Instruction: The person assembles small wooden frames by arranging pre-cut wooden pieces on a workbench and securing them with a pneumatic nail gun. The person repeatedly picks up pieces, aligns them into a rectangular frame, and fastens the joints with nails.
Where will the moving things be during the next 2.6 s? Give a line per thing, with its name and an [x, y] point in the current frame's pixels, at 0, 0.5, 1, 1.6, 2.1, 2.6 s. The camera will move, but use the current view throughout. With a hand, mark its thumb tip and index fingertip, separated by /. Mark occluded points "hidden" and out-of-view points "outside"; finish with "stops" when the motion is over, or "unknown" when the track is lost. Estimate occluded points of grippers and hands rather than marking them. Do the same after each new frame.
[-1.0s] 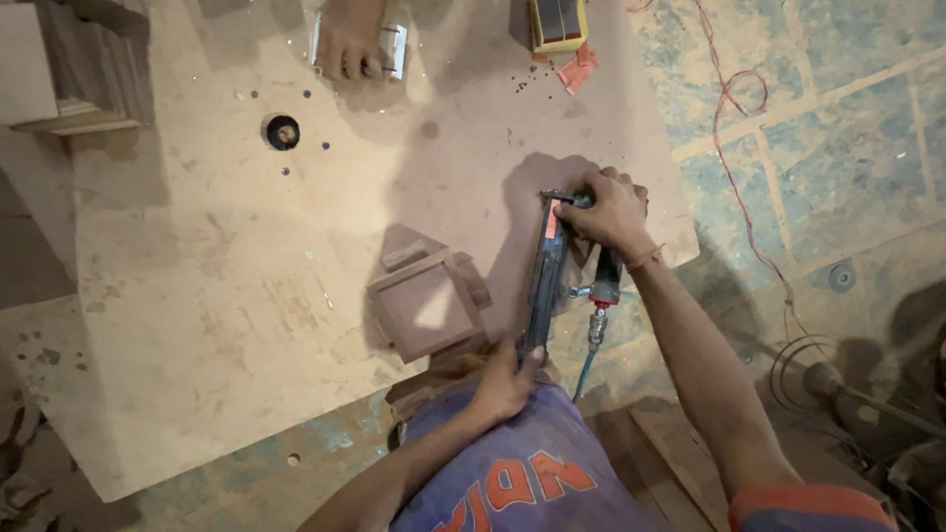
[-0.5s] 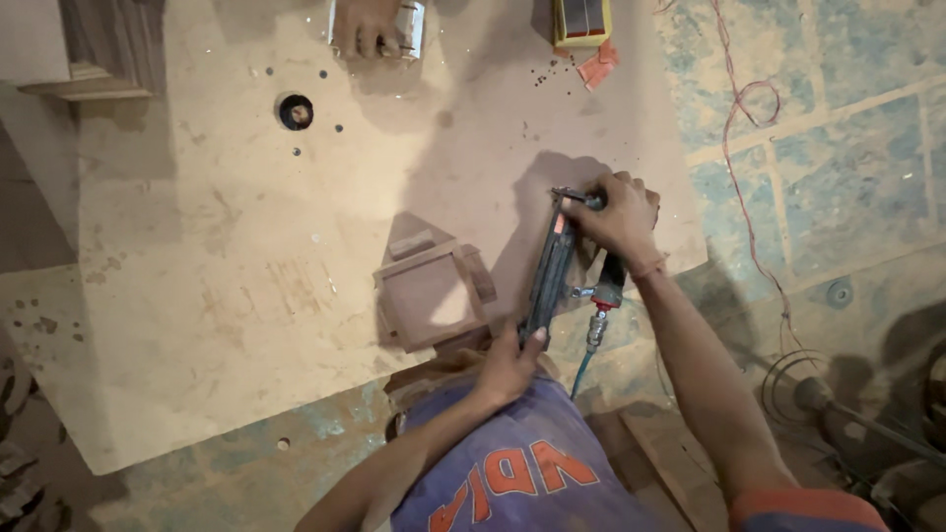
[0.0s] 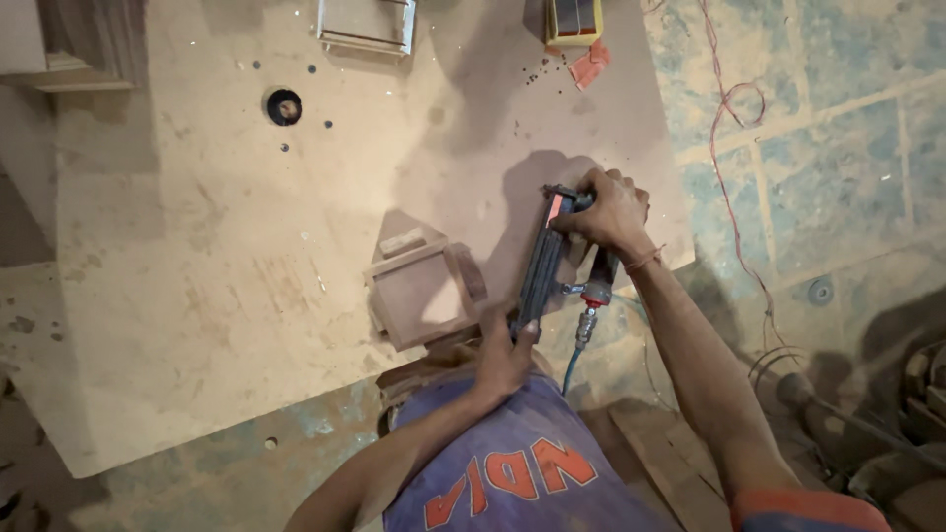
left hand: [531, 323]/[510, 301] [531, 324]/[513, 308] [530, 339]/[517, 325] [529, 324]/[509, 301] stops

